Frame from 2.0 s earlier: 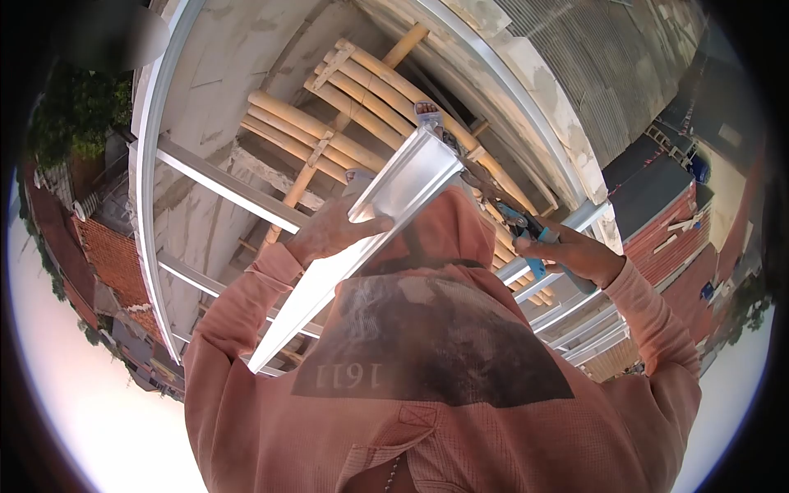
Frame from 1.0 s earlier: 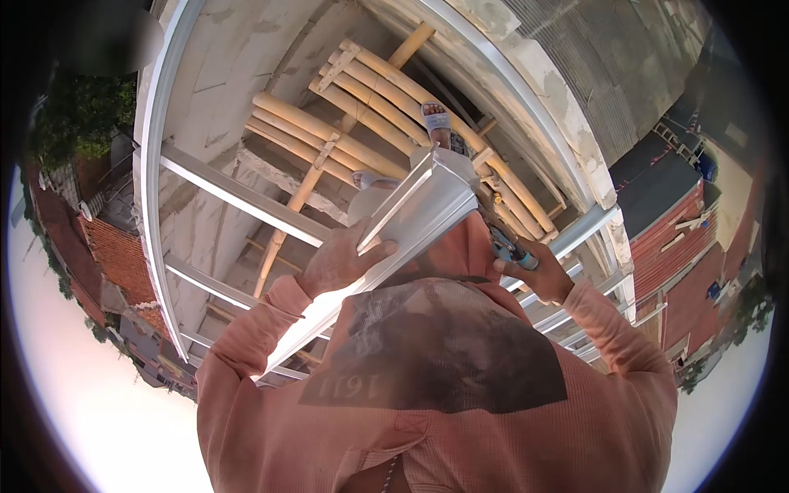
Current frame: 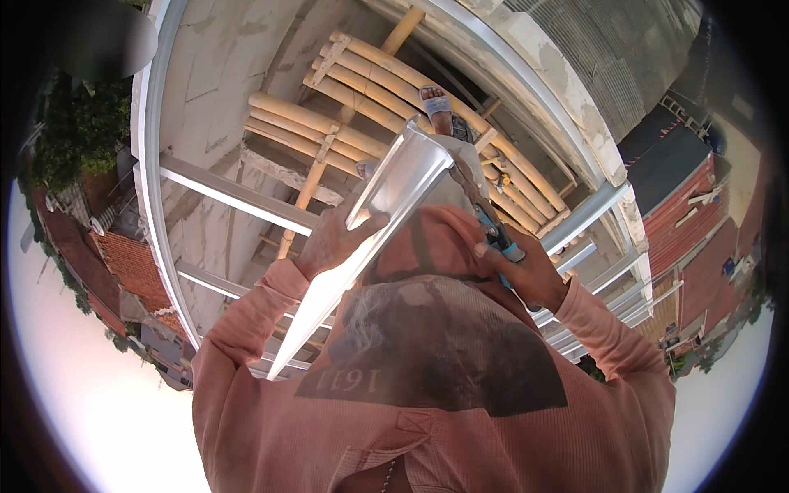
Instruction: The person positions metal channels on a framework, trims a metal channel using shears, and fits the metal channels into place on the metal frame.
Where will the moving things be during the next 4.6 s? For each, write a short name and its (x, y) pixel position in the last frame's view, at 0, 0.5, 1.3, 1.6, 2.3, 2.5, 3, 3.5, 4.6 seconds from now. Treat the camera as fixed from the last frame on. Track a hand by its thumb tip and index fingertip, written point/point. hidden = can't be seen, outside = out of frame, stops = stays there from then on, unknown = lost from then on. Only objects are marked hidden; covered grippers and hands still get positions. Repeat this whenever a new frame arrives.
blue-handled metal shears: (492, 228) (511, 214) (516, 170) (489, 207) (520, 201) (523, 201) (529, 191) (495, 200) (483, 190)
long silver metal channel: (357, 244) (362, 238) (345, 222) (352, 224) (370, 234) (369, 233) (367, 230) (359, 223) (355, 217)
left hand: (385, 225)/(375, 196) (393, 220)/(383, 187) (375, 194)/(370, 179) (381, 196)/(378, 188) (395, 214)/(385, 188) (395, 214)/(387, 191) (396, 210)/(392, 195) (387, 198)/(382, 184) (387, 183)/(382, 179)
right hand: (481, 250)/(485, 244) (503, 243)/(501, 245) (515, 205)/(527, 199) (511, 258)/(481, 235) (534, 208)/(531, 239) (532, 211)/(540, 244) (533, 220)/(546, 218) (496, 221)/(497, 234) (469, 206)/(472, 212)

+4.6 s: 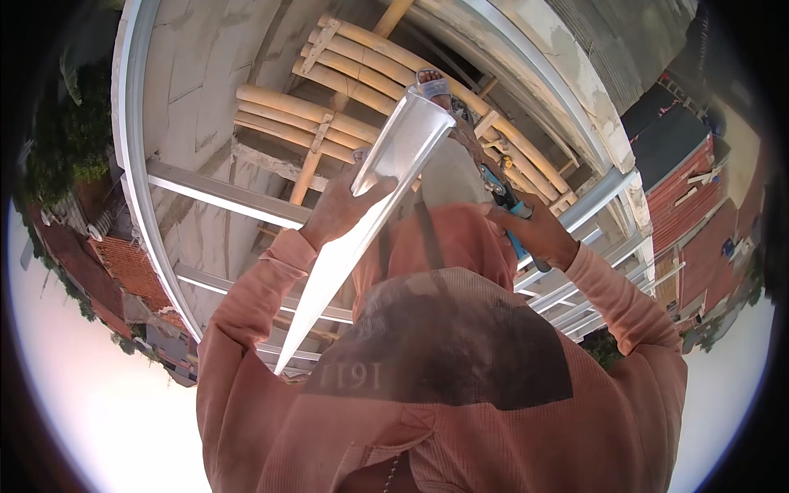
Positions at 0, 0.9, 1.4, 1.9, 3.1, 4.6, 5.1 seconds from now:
blue-handled metal shears: (499, 191) (503, 176) (516, 176) (502, 180) (516, 231) hidden hidden
long silver metal channel: (359, 224) (360, 220) (365, 222) (364, 222) (348, 196) (375, 136) (349, 247)
left hand: (394, 186)/(386, 179) (397, 185)/(388, 172) (404, 185)/(393, 180) (403, 190)/(392, 175) (378, 155)/(369, 151) (384, 133)/(366, 131) (417, 161)/(401, 147)
right hand: (486, 211)/(487, 214) (497, 195)/(492, 193) (509, 207)/(517, 208) (496, 205)/(486, 206) (526, 256)/(520, 251) (479, 109)/(494, 100) (346, 185)/(376, 149)

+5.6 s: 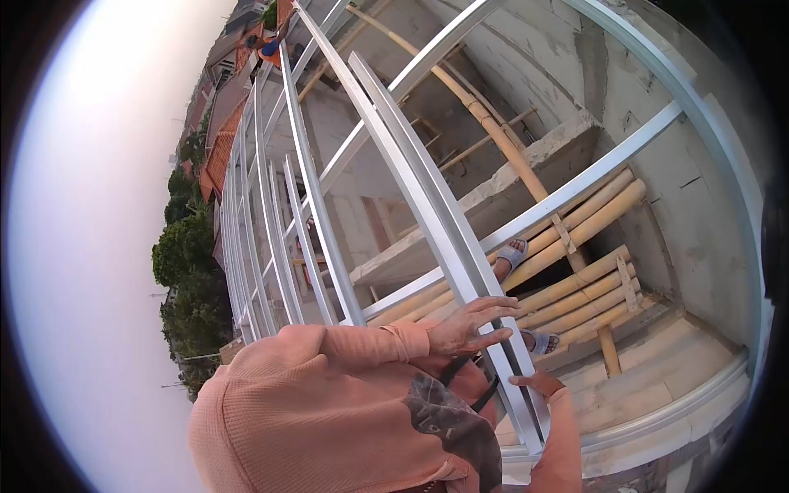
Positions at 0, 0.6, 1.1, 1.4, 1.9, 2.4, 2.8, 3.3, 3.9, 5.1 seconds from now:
long silver metal channel: (425, 216) (421, 192) (413, 186) (419, 192) (491, 185) (511, 245) (482, 254) (515, 242) (473, 230) (502, 238)
shorter silver metal channel: (446, 207) (459, 199) (450, 185) (439, 182) (518, 195) hidden outside hidden (538, 253) outside
left hand: (498, 330)/(503, 307) (435, 217)/(470, 220) (427, 219)/(466, 216) (429, 221)/(469, 219) (468, 160)/(497, 159) (435, 169)/(481, 174) (408, 162)/(450, 169) (454, 173)/(495, 184) (439, 194)/(468, 197) (446, 171)/(485, 181)
right hand: (512, 381)/(515, 362) (509, 384)/(556, 363) (517, 380)/(558, 361) (477, 309)/(520, 271) (529, 282)/(587, 220) unknown

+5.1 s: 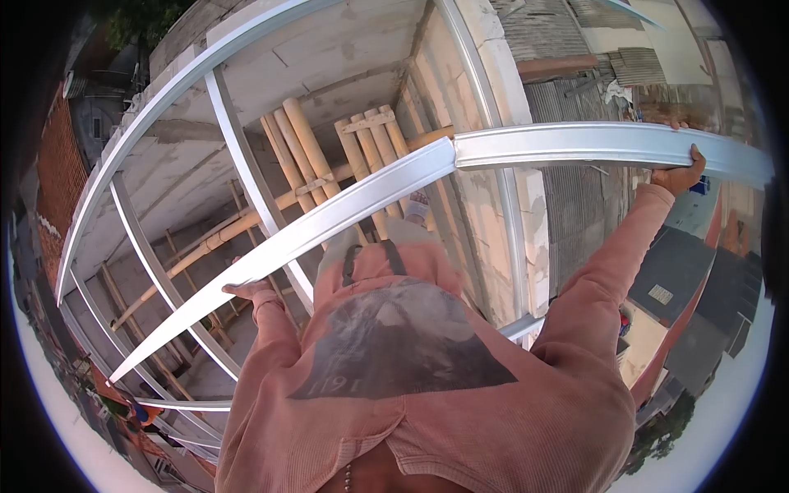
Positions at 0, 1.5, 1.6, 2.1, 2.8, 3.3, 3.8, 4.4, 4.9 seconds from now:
long silver metal channel: (277, 250) (282, 253) (280, 258) (282, 259) (274, 257) (250, 281) (266, 253) (256, 235) (254, 244)
shorter silver metal channel: (623, 143) (459, 20) (571, 38) (614, 172) (213, 122) (220, 273) (513, 52) (632, 209) (573, 94)
left hand: (221, 289)/(233, 259) (229, 284)/(241, 265) (227, 287)/(239, 268) (231, 284)/(245, 275) (232, 291)/(243, 265) (229, 293)/(233, 268) (232, 293)/(240, 263) (214, 264)/(231, 257) (224, 262)/(240, 252)
right hand: (692, 147)/(685, 126) outside outside (678, 182)/(678, 152) (201, 157)/(185, 85) (251, 275)/(232, 244) outside (703, 219)/(707, 220) (642, 46)/(679, 30)

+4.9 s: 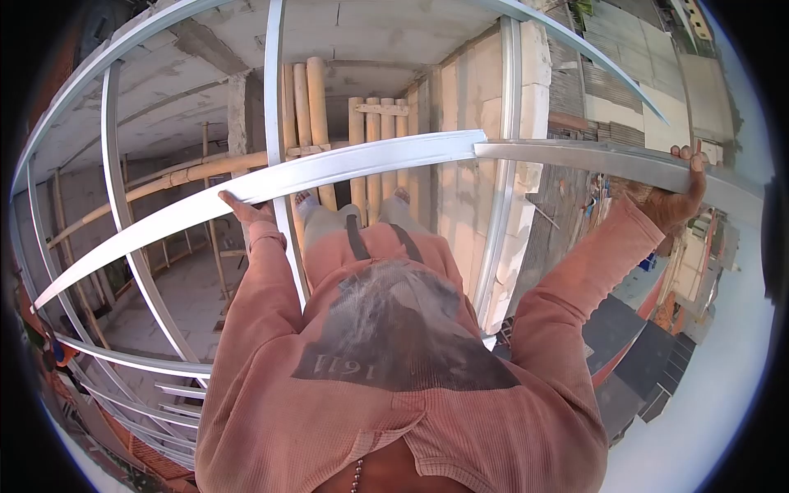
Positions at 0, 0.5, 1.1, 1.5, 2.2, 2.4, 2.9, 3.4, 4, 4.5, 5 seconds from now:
long silver metal channel: (253, 187) (259, 198) (195, 197) (255, 166) (262, 193) (262, 193) (258, 202) (264, 216) (326, 251) stops
shorter silver metal channel: (635, 166) (623, 96) (221, 221) outside (641, 186) (639, 200) (625, 122) (467, 39) (318, 175) (301, 151) (347, 134)
left hand: (218, 195)/(235, 190) (221, 205)/(231, 199) (209, 196)/(228, 176) (206, 177)/(232, 182) (217, 196)/(237, 204) (216, 205)/(227, 196) (224, 204)/(238, 204) (234, 191)/(234, 194) (51, 234)/(60, 200) (57, 210)/(93, 103) (264, 176)/(262, 114)
right hand: (690, 162)/(708, 159) (624, 86)/(632, 35) (257, 228)/(232, 183) (384, 2)/outside (671, 178)/(682, 175) (677, 220)/(699, 178) (632, 134)/(645, 82) (454, 117)/(455, 60) (352, 203)/(370, 132) (361, 191)/(362, 119) (379, 160)/(445, 113)

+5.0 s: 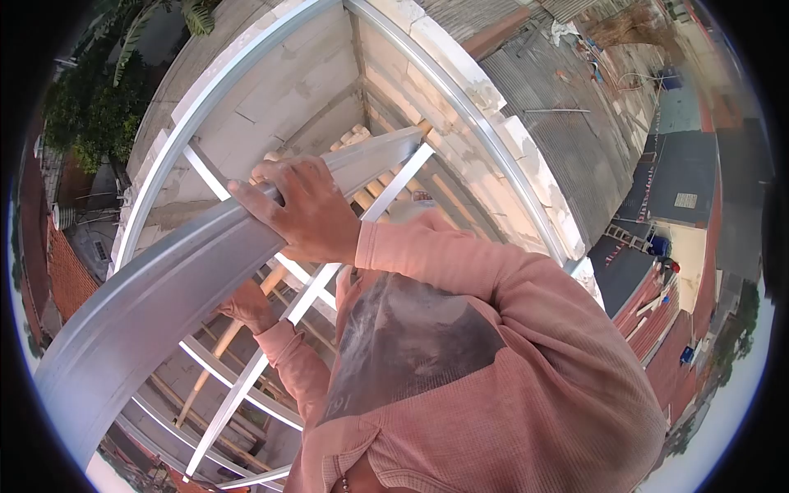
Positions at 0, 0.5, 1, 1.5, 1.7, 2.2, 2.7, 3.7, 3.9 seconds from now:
long silver metal channel: (290, 320) (302, 307) (303, 303) (289, 321) (289, 313) stops
shorter silver metal channel: (210, 253) (408, 4) (391, 31) (352, 71) (299, 118) (263, 74) (633, 5) hidden hidden
left hand: (226, 295)/(211, 255) (368, 254)/(339, 240) (364, 250)/(342, 237) (348, 226)/(331, 213) (98, 206)/(130, 69) unknown
right hand: (269, 234)/(233, 189) (358, 24)/outside (383, 8)/outside (339, 72)/(303, 10) (288, 117)/(245, 62) (294, 120)/(301, 8) outside/(624, 21) (378, 29)/outside (401, 14)/outside

